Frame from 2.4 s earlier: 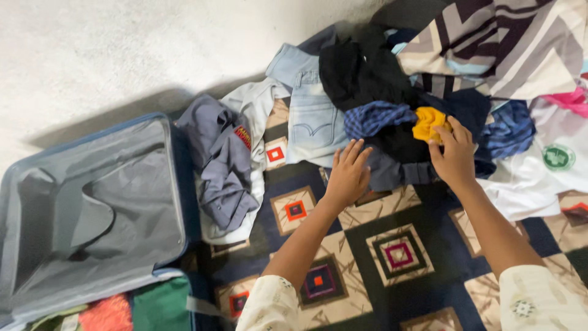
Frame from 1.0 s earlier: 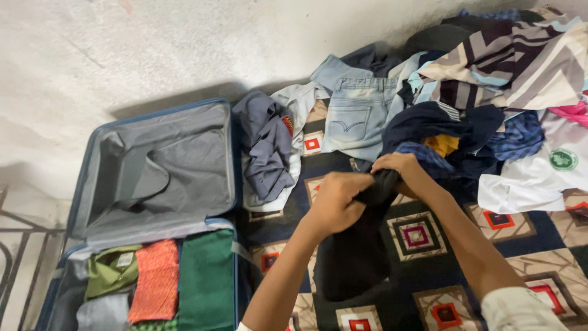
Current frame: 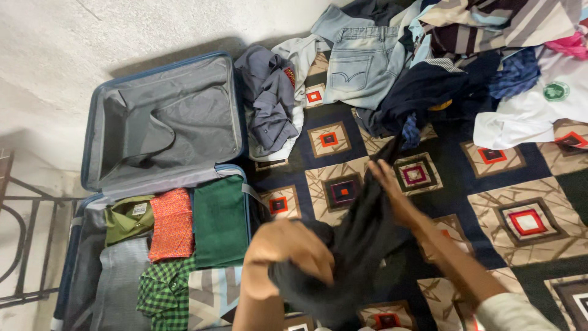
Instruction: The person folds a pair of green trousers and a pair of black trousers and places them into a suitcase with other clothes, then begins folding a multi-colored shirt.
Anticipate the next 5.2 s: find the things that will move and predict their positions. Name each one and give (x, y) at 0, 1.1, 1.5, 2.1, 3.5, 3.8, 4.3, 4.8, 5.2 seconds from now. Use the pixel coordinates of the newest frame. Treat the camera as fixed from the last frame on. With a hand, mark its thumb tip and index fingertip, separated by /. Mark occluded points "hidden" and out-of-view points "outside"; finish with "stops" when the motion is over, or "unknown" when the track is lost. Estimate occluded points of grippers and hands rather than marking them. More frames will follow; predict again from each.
black trousers: (354, 246) (404, 246) (402, 215) (401, 215) (414, 230) (419, 234) (425, 234) (431, 238) (431, 240)
left hand: (294, 270)/(311, 273) (342, 162)/(345, 144) (328, 210)/(316, 204) (315, 248)/(308, 249) (387, 284)/(385, 270) (390, 284)/(385, 277) (475, 251)/(472, 245) (476, 246)/(478, 241) (492, 266)/(491, 255)
right hand: (368, 195)/(370, 178) (518, 252)/(529, 241) (501, 260)/(512, 263) (537, 274)/(536, 274) (561, 273)/(569, 271) (498, 231)/(510, 225) outside outside outside

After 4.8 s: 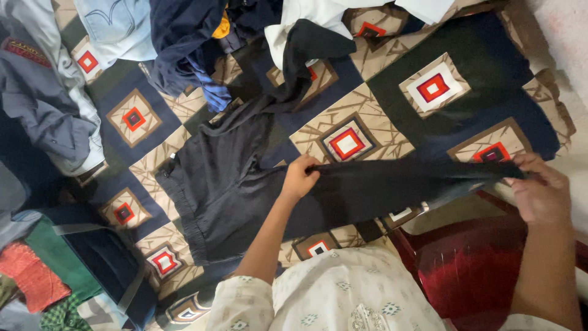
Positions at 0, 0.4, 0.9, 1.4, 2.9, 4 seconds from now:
black trousers: (266, 188) (271, 187) (279, 188) (274, 191) (257, 168) (278, 187)
left hand: (317, 173)/(319, 165) (331, 191)/(327, 180) (318, 237)/(325, 219) (279, 242)/(280, 225) (182, 161)/(175, 148) (189, 232)/(185, 222)
right hand: (513, 183)/(521, 166) (471, 164)/(489, 148) (488, 161)/(477, 149) (480, 168)/(474, 150) (303, 79)/(292, 60) (386, 130)/(380, 128)

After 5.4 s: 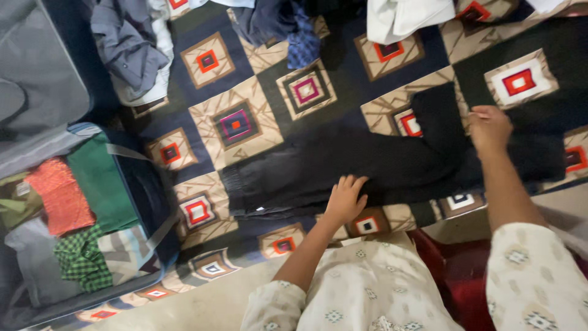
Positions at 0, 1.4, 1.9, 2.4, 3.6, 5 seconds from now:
black trousers: (363, 167) (403, 169) (411, 163) (411, 163) (394, 168) (353, 167)
left hand: (364, 197)/(365, 181) (409, 162)/(414, 152) (412, 134)/(410, 130) (412, 135)/(410, 131) (460, 203)/(472, 182) (273, 212)/(272, 203)
right hand: (472, 115)/(476, 108) (554, 171)/(580, 150) (575, 170)/(581, 149) (575, 172)/(583, 150) (559, 164)/(576, 159) (349, 189)/(344, 182)

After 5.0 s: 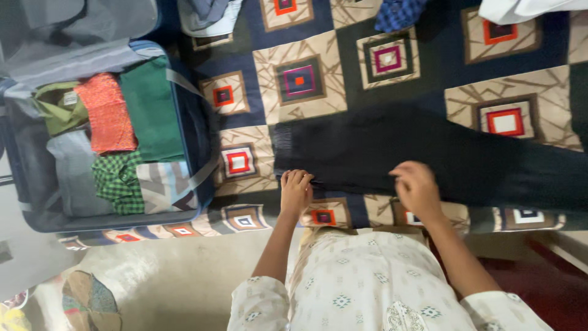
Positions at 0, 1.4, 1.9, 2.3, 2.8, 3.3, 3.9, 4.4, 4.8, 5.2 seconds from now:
black trousers: (413, 158) (399, 150) (403, 147) (405, 150) (425, 150) (444, 154) (449, 159) (413, 149) (378, 143) (359, 137)
left hand: (309, 185)/(310, 176) (283, 143)/(275, 129) (283, 137)/(272, 129) (285, 144)/(267, 139) (350, 146)/(337, 115) (417, 152)/(421, 122) (451, 154)/(447, 121) (475, 154)/(472, 148) (351, 137)/(358, 132) (293, 130)/(301, 132)
right hand: (403, 180)/(399, 172) (387, 106)/(384, 97) (377, 144)/(379, 129) (360, 147)/(374, 123) (397, 156)/(418, 137) (563, 190)/outside outside (459, 177)/(473, 151) (403, 170)/(406, 155) (408, 157)/(414, 143)

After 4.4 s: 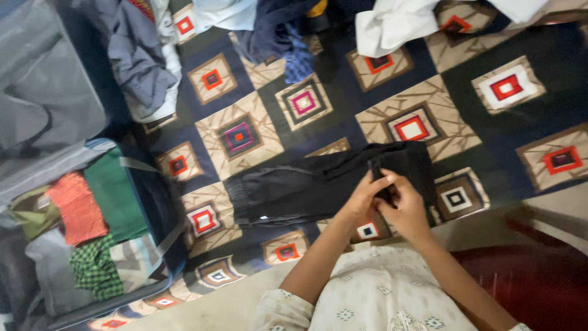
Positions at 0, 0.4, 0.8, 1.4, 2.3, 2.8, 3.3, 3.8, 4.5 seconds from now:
black trousers: (335, 184) (306, 186) (298, 181) (298, 185) (290, 185) (299, 187) (296, 163) (294, 157) (294, 163)
left hand: (384, 177)/(386, 170) (284, 186)/(290, 179) (241, 189)/(250, 188) (247, 193)/(238, 189) (274, 205)/(264, 180) (245, 190)/(220, 178) (236, 178)/(222, 171) (272, 201)/(263, 179) (297, 201)/(293, 177)
right hand: (379, 200)/(383, 174) (330, 205)/(329, 192) (342, 189)/(343, 175) (348, 192)/(348, 178) (310, 172)/(311, 150) (349, 160)/(361, 150) (346, 138)/(354, 121) (355, 166)/(366, 142) (347, 154)/(353, 137)

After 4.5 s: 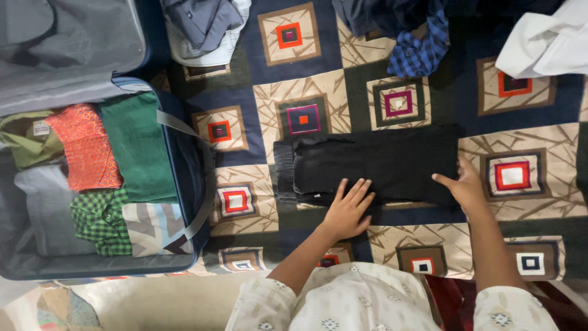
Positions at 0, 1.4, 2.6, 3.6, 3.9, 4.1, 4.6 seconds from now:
black trousers: (369, 167) (324, 163) (320, 162) (321, 158) (326, 159) (325, 159) (367, 220)
left hand: (369, 218)/(372, 190) (297, 163)/(290, 139) (313, 160)/(302, 133) (312, 158)/(302, 130) (313, 158)/(303, 129) (311, 162)/(297, 134) (355, 189)/(363, 171)
right hand: (434, 176)/(446, 157) (327, 187)/(321, 170) (326, 154)/(333, 127) (331, 184)/(334, 157) (353, 166)/(370, 147) (350, 165)/(351, 146) (329, 260)/(336, 217)

